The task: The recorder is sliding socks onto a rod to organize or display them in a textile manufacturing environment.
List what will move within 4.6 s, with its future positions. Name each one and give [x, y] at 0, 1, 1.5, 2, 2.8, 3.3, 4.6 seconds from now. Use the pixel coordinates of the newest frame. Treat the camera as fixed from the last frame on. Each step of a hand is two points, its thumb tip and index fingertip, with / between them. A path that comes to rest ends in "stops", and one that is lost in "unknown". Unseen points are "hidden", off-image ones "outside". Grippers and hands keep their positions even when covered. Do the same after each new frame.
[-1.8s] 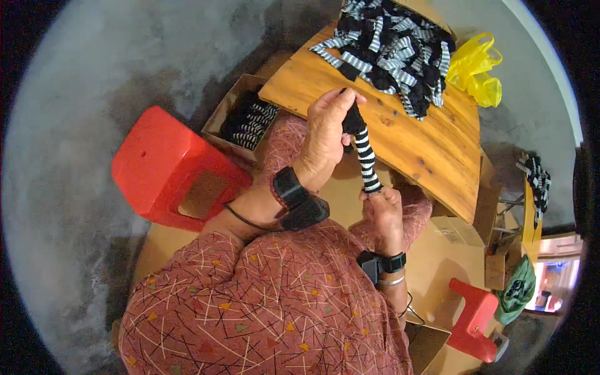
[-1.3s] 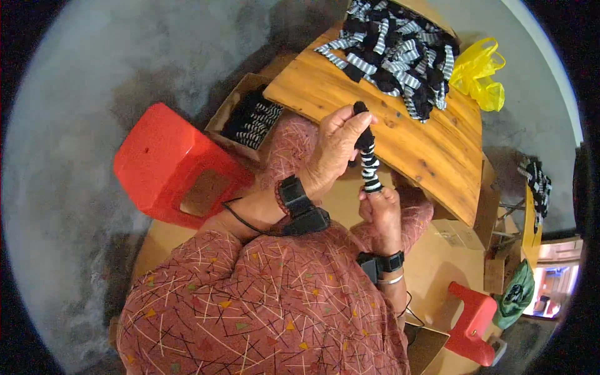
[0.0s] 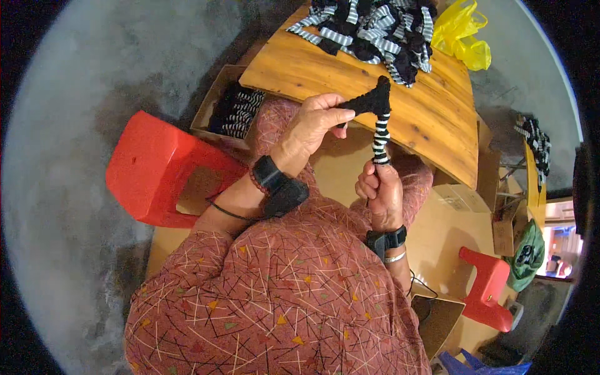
black and white striped sock: [382, 116] [355, 120] [337, 125] [230, 114] hidden hidden hidden
thin black rod with gold band: hidden hidden hidden [329, 149] [337, 151] [342, 152] [338, 145]
left hand: [352, 109]/[353, 110] [350, 96]/[351, 92] [326, 113]/[331, 103] [212, 108]/[216, 109] [331, 186]/[365, 167] unknown
right hand: [380, 160]/[372, 172] [368, 155]/[366, 166] [362, 156]/[366, 161] [354, 166]/[366, 176] [362, 168]/[369, 181] [363, 177]/[369, 187] [361, 172]/[369, 183]

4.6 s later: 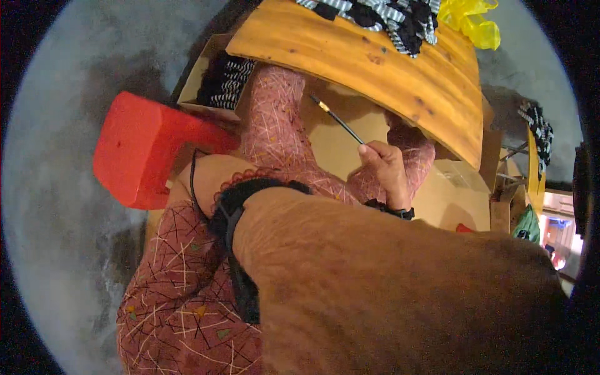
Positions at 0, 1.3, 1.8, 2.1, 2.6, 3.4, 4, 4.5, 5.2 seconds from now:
thin black rod with gold band: [339, 121] [336, 134] [372, 103] [408, 83] [420, 81] [400, 46] [395, 49] [385, 46] [396, 44]
grey striped sock with black foot: hidden hidden hidden hidden [338, 1] [362, 49] [367, 53] [363, 58] [361, 53]
left hand: outside/[442, 373] outside [367, 303]/[382, 279] [369, 11]/[370, 14] outside [370, 69]/[371, 70] [384, 76]/[383, 78] [368, 73]/[368, 75] [380, 76]/[381, 70]
right hand: [364, 151]/[372, 163] [361, 157]/[367, 167] [384, 135]/[387, 148] [415, 119]/[411, 130] [427, 107]/[423, 117] [384, 78]/[387, 77] [389, 83]/[383, 84] [379, 82]/[376, 83] [396, 76]/[392, 83]

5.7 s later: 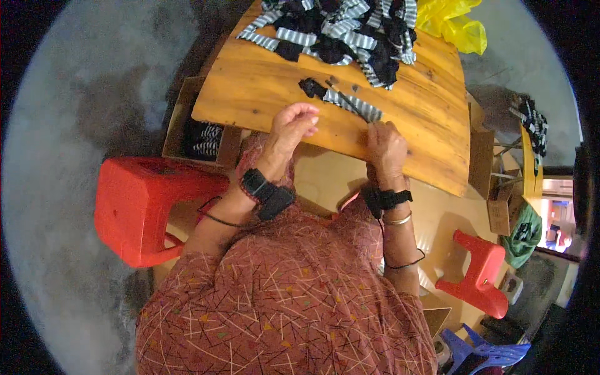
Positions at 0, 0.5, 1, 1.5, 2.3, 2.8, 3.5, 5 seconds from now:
thin black rod with gold band: [351, 104] [354, 102] [366, 114] stops
white paper tissue: hidden hidden hidden hidden outside outside outside [337, 121]
left hand: [315, 117]/[317, 112] [318, 128]/[323, 123] [298, 118]/[305, 116] [323, 119]/[328, 117] [278, 92]/[279, 90] [285, 94]/[283, 94] [279, 91]/[281, 89] [312, 116]/[298, 72]

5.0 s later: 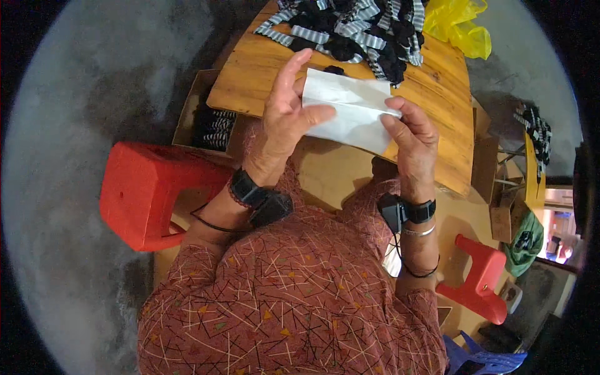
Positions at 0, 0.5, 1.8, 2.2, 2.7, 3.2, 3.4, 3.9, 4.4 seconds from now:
white paper tissue: [348, 109] [352, 106] [372, 180] [396, 171] [420, 161] [440, 152] [465, 195] [376, 114] [353, 112]
left hand: [327, 100]/[315, 62] [331, 116]/[332, 99] [283, 186]/[267, 240] [247, 345]/[310, 336] [402, 361]/[380, 344] [412, 330]/[454, 291] [415, 303]/[448, 281] [343, 132]/[358, 118] [316, 112]/[325, 97]
right hand: [387, 122]/[391, 102] [382, 131]/[388, 120] [482, 285]/[473, 288] [487, 304]/[461, 313] [446, 236]/[431, 225] [433, 138]/[428, 118] [427, 126]/[425, 104] [385, 149]/[390, 120] [380, 134]/[391, 107]

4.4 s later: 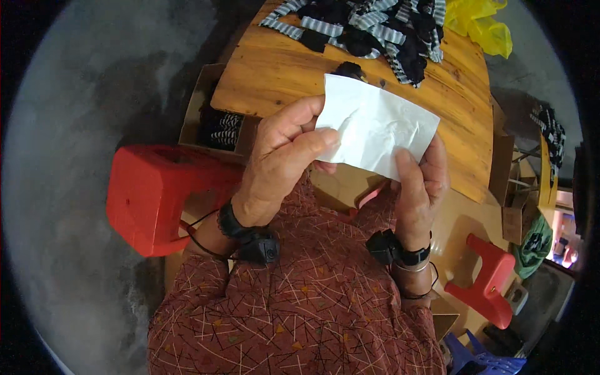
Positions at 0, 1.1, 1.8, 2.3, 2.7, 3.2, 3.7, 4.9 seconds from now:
white paper tissue: [377, 127] [372, 144] [383, 135] [463, 359] hidden hidden hidden hidden
left hand: [335, 130]/[345, 108] [354, 146]/[371, 120] [355, 134]/[360, 118] [300, 230]/[306, 195] [249, 357]/[246, 350] unknown
right hand: [405, 153]/[419, 119] [393, 160]/[411, 117] [399, 149]/[399, 131] [466, 224]/[488, 231] outside outside [500, 335]/[494, 315] [544, 184]/[539, 172]

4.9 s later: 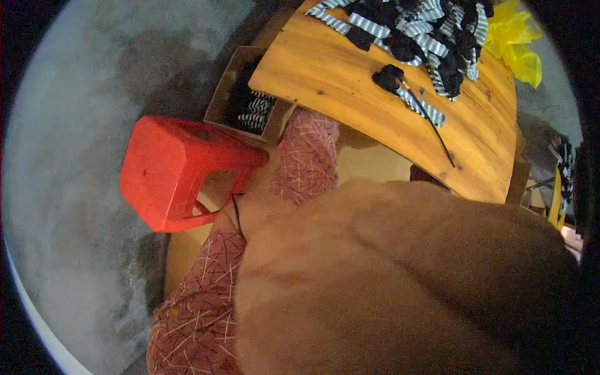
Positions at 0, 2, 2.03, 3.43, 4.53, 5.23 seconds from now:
left hand: [417, 296]/[427, 275] [410, 140]/[417, 120] [411, 135]/[418, 119] [391, 146]/[396, 149] [388, 128]/[392, 132] [381, 121]/[389, 126]
right hand: [558, 217]/[556, 206] [429, 148]/[437, 118] [433, 147]/[439, 117] outside unknown

